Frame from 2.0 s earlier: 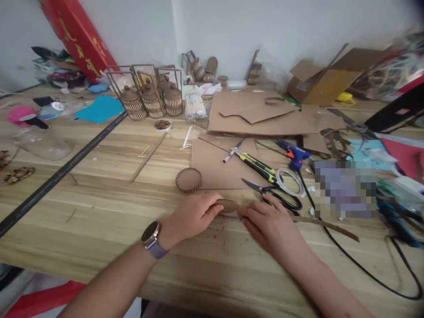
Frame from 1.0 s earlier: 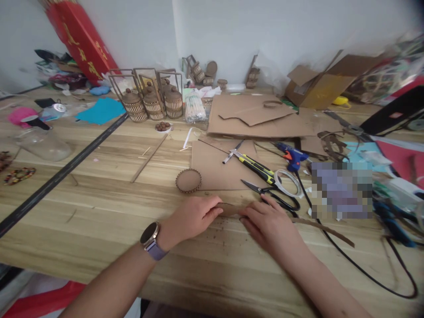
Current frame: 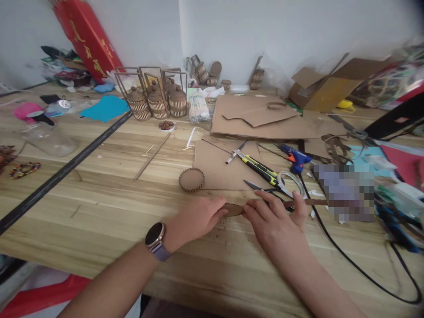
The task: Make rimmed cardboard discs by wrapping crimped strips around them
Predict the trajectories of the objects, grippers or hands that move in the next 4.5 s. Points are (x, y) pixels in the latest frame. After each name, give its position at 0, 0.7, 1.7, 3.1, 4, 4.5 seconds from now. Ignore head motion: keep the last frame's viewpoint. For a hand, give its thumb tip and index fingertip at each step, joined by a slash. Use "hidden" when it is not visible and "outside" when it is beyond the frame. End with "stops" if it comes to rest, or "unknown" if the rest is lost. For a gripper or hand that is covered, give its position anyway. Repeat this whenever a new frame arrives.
cardboard disc: (231, 209) (230, 209) (230, 209) (230, 210) (243, 198) (254, 212)
crimped cardboard strip: (289, 204) (269, 204) (270, 201) (220, 203) (266, 202) (280, 218)
left hand: (226, 210)/(220, 213) (225, 209)/(220, 213) (223, 210)/(219, 213) (227, 210)/(228, 212) (226, 198)/(229, 195) (236, 210)/(236, 209)
right hand: (252, 210)/(244, 210) (259, 214)/(256, 203) (254, 208)/(253, 208) (241, 206)/(235, 207) (252, 206)/(251, 199) (249, 207)/(250, 210)

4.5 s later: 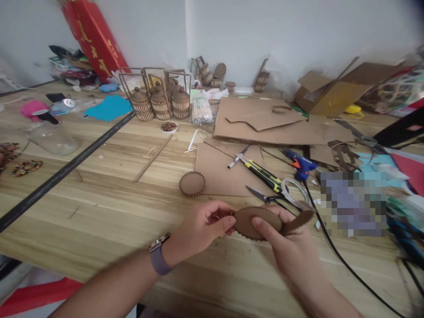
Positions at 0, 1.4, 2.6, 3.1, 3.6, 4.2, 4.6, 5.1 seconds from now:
cardboard disc: (256, 222) (252, 228) (223, 209) (219, 205) (213, 197) (222, 210) (225, 214) (226, 217)
crimped cardboard strip: (284, 230) (276, 230) (252, 212) (253, 214) (254, 216) (255, 216) (254, 218) (251, 220)
left hand: (237, 219)/(237, 217) (237, 234)/(234, 232) (233, 213)/(227, 200) (228, 206)/(226, 197) (219, 194)/(217, 189) (232, 212)/(231, 201) (236, 217)/(235, 209) (236, 222)/(237, 209)
right hand: (251, 217)/(252, 218) (244, 225)/(247, 228) (251, 215)/(249, 212) (254, 213)/(250, 210) (257, 215)/(257, 213) (255, 215)/(250, 211) (252, 217)/(249, 214) (247, 220)/(249, 219)

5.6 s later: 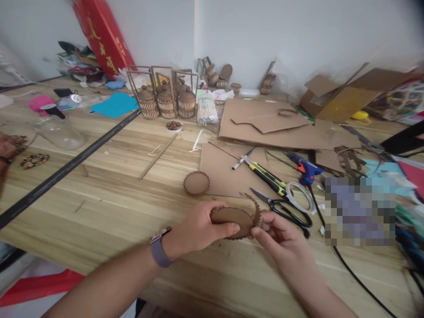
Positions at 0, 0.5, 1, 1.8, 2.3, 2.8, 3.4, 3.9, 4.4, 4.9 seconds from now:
cardboard disc: (232, 221) (231, 220) (234, 218) (231, 226) (234, 232) (234, 235) (237, 241) stops
crimped cardboard strip: (254, 227) (253, 224) (256, 223) (254, 232) (254, 236) (251, 243) (252, 251) (249, 255) (246, 256) (248, 244)
left hand: (240, 228)/(235, 220) (237, 227)/(237, 215) (241, 224)/(234, 208) (242, 229)/(239, 219) (244, 235)/(235, 227) (242, 240)/(235, 231) (246, 249)/(239, 244) (248, 252)/(240, 245) (248, 253)/(240, 245) (257, 261)/(241, 242)
right hand: (248, 228)/(251, 227) (250, 227)/(249, 222) (254, 218)/(255, 216) (259, 219)/(255, 216) (254, 222)/(251, 221) (246, 228)/(245, 227) (246, 230)/(243, 221) (246, 233)/(238, 230) (245, 234)/(239, 233) (252, 240)/(249, 244)

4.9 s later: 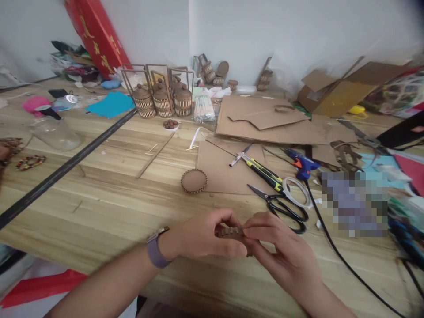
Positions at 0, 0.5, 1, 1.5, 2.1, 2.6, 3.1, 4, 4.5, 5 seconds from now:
cardboard disc: (231, 237) (231, 233) (228, 229) (227, 220) (226, 218) (226, 216) (225, 214) (244, 246) (234, 223) (243, 228)
crimped cardboard strip: (244, 238) (245, 239) (241, 232) (241, 229) (238, 225) (235, 224) (240, 227) (262, 265) (251, 239) (263, 247)
left hand: (252, 255)/(237, 237) (248, 252)/(239, 225) (243, 254)/(233, 226) (234, 235)/(226, 219) (232, 229)/(227, 220) (232, 225)/(228, 218) (233, 208)/(232, 201) (252, 247)/(252, 235) (242, 220)/(236, 200) (256, 292)/(241, 200)
right hand: (248, 234)/(244, 238) (249, 239)/(242, 235) (245, 239)/(240, 239) (240, 223)/(244, 233) (240, 222)/(234, 202) (236, 224)/(230, 203) (243, 217)/(237, 200) (254, 203)/(230, 207) (223, 247)/(246, 192) (244, 260)/(250, 195)

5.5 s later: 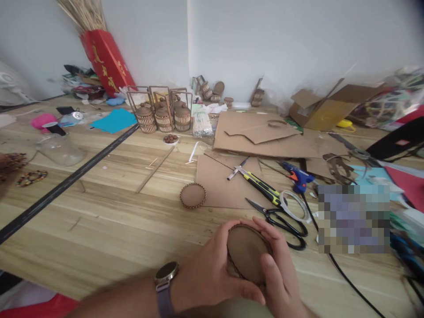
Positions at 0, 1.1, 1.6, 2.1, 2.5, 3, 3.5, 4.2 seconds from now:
cardboard disc: (248, 253) (244, 247) (195, 195) (194, 194) (193, 191) (196, 194) (171, 192) (165, 191)
crimped cardboard strip: (268, 250) (262, 249) (206, 200) (205, 198) (206, 196) (206, 198) (181, 198) (171, 202)
rimmed cardboard disc: (193, 196) (193, 196) hidden hidden hidden (199, 202) (174, 201) hidden
left hand: (276, 316)/(248, 224) (252, 281)/(246, 221) (193, 208)/(197, 181) (193, 205)/(196, 184) (198, 201)/(189, 188) (196, 209)/(194, 189) (171, 202)/(171, 188) (200, 211)/(198, 200)
right hand: (261, 251)/(255, 222) (259, 239)/(248, 212) (250, 238)/(236, 216) (238, 245)/(228, 222) (234, 245)/(225, 223) (231, 248)/(222, 226) (231, 247)/(221, 230) (285, 206)/(287, 213)

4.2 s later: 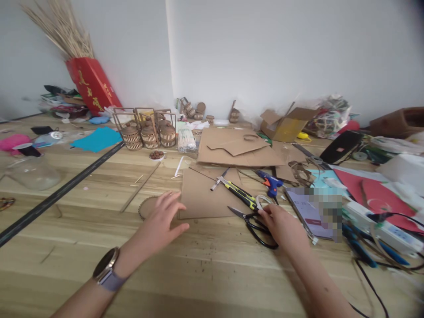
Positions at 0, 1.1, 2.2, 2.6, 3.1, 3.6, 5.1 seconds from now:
roll of white tape: (265, 204) (218, 229) (214, 244) stops
square cardboard sheet: (209, 193) (209, 193) (210, 191) (211, 190) (202, 198) (199, 196) hidden
yellow and black utility knife: (240, 194) (240, 194) (240, 195) (242, 196) (256, 185) (248, 184) (268, 213)
pen: (219, 179) (219, 179) (219, 179) (219, 179) (211, 184) (207, 178) hidden
thin brown stick: (203, 174) (203, 174) (203, 174) (203, 174) (204, 183) (200, 178) hidden
left hand: (186, 223)/(184, 213) (210, 250)/(212, 257) (190, 201)/(190, 197) (194, 200)/(193, 194) (176, 210)/(174, 204) (169, 210)/(167, 202) unknown
right hand: (261, 210)/(263, 216) (223, 245)/(214, 246) (243, 201)/(244, 193) (245, 201)/(244, 194) (260, 190)/(259, 184) (254, 180)/(247, 169) unknown

